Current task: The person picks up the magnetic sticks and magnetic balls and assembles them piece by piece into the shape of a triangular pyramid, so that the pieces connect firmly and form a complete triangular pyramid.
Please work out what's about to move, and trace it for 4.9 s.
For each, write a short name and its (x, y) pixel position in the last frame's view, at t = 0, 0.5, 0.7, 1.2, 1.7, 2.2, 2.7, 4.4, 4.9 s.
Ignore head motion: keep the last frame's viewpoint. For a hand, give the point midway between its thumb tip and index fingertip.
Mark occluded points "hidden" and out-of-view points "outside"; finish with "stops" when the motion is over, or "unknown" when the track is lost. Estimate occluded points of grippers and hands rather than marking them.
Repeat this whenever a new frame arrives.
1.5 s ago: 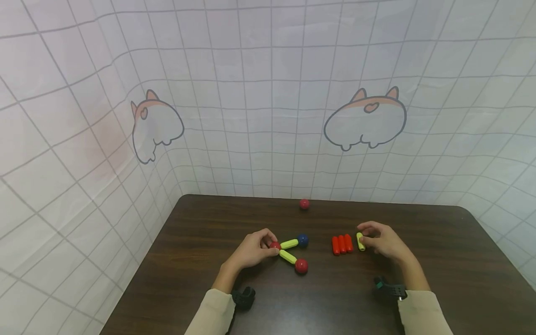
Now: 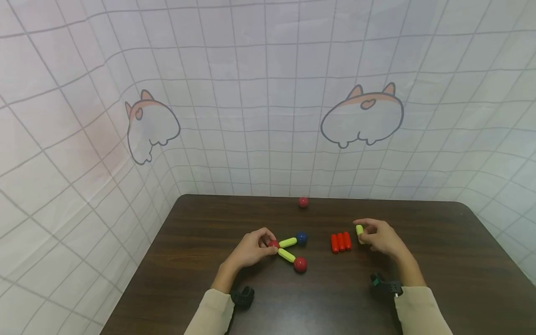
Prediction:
yellow magnetic stick: (360, 234) (351, 226) (347, 225) (335, 225) (321, 231) (311, 238) (304, 243) (301, 247) (300, 246)
right hand: (352, 227) (343, 220) (339, 219) (327, 221) (315, 226) (305, 232) (299, 236) (300, 240) (299, 242)

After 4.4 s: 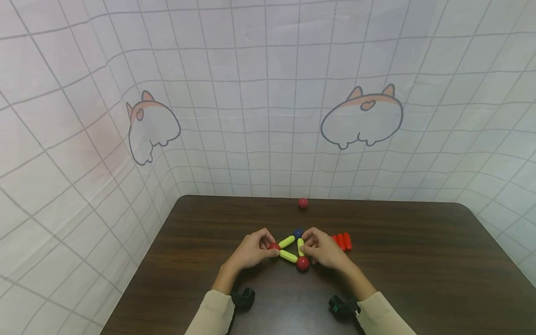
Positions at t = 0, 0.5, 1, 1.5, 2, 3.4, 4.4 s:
red magnetic stick: (348, 241) (348, 241) (348, 241) (348, 241) (348, 241) (350, 241) (348, 230)
right hand: (300, 241) (299, 242) (301, 241) (302, 244) (305, 242) (346, 232) (344, 224)

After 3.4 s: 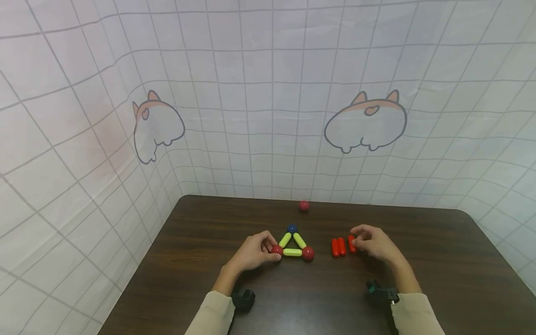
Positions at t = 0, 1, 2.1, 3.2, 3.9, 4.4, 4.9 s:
red magnetic stick: (352, 244) (350, 233) (328, 228) (311, 239) (310, 240) (310, 242) (308, 245)
right hand: (347, 236) (346, 228) (324, 223) (308, 235) (306, 238) stops

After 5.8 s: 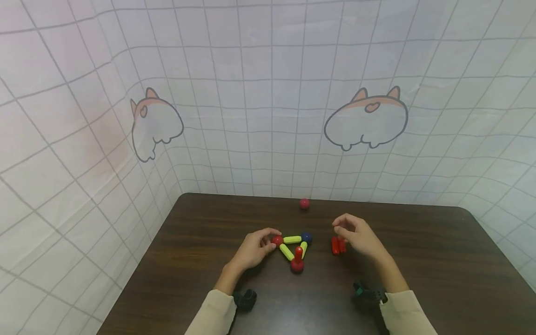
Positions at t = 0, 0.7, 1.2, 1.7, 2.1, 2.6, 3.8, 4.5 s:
red magnetic stick: (298, 255) (293, 252) (288, 248) (287, 246) (284, 243) (281, 244) stops
red magnetic stick: (342, 246) (341, 244) (346, 243) (349, 242) (350, 241) (343, 232) (319, 230) (310, 236)
left hand: (278, 237) (283, 238) (283, 241) (287, 246) (284, 245) stops
right hand: (331, 225) (335, 237) (339, 235) (342, 236) (343, 237) (337, 226) (315, 225) (307, 232)

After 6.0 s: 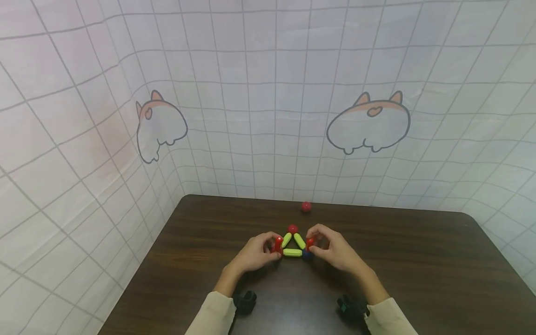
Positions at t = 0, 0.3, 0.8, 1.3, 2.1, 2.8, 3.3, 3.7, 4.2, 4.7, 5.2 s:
magnetic frame of yellow sticks with red and blue balls: (292, 245) (293, 245) (294, 247) (294, 250) (295, 253) (293, 260) (295, 259) (297, 259) (296, 252) (296, 249) (297, 245)
yellow magnetic stick: (292, 252) (292, 253) (291, 255) (290, 258) (289, 259) (284, 263) (286, 261) (288, 259) (289, 247) (289, 244) (290, 240)
red magnetic stick: (278, 244) (278, 244) (277, 243) (276, 244) (276, 244) (278, 242) (281, 240) (285, 240) (289, 230) (289, 228) (294, 222)
red magnetic stick: (310, 245) (310, 245) (308, 251) (305, 256) (304, 259) (292, 270) (291, 268) (291, 269) (287, 257) (286, 254) (283, 245)
red magnetic stick: (337, 250) (337, 250) (337, 250) (336, 249) (336, 247) (328, 243) (319, 240) (316, 246) stops
right hand: (306, 240) (308, 238) (327, 231) (330, 240) (330, 242) (323, 237) (315, 237) (312, 241) stops

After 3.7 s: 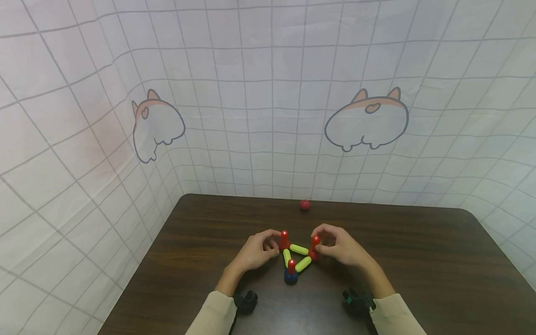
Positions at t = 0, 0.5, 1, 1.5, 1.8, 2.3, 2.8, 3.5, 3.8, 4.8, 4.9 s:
magnetic frame of yellow sticks with red and blue balls: (296, 258) (296, 251) (295, 248) (296, 243) (296, 242) (296, 242) (295, 242) (295, 244) (295, 244) (292, 247) (292, 248)
yellow magnetic stick: (287, 258) (288, 245) (288, 242) (289, 238) stops
red magnetic stick: (284, 238) (288, 228) (288, 226) (293, 221) (295, 220) (296, 220) (296, 220) (296, 222) (296, 222) (303, 227) (304, 229)
red magnetic stick: (291, 267) (286, 255) (285, 252) (282, 243) (281, 241) (280, 239) (284, 240) stops
red magnetic stick: (315, 244) (315, 241) (315, 238) (314, 240) (313, 242) (312, 243) (308, 242) (303, 241) (303, 241) (297, 248) (296, 250)
right hand: (311, 239) (311, 237) (310, 236) (310, 238) (309, 241) (308, 240) (306, 241) (303, 243) (303, 244) (301, 254) (299, 254)

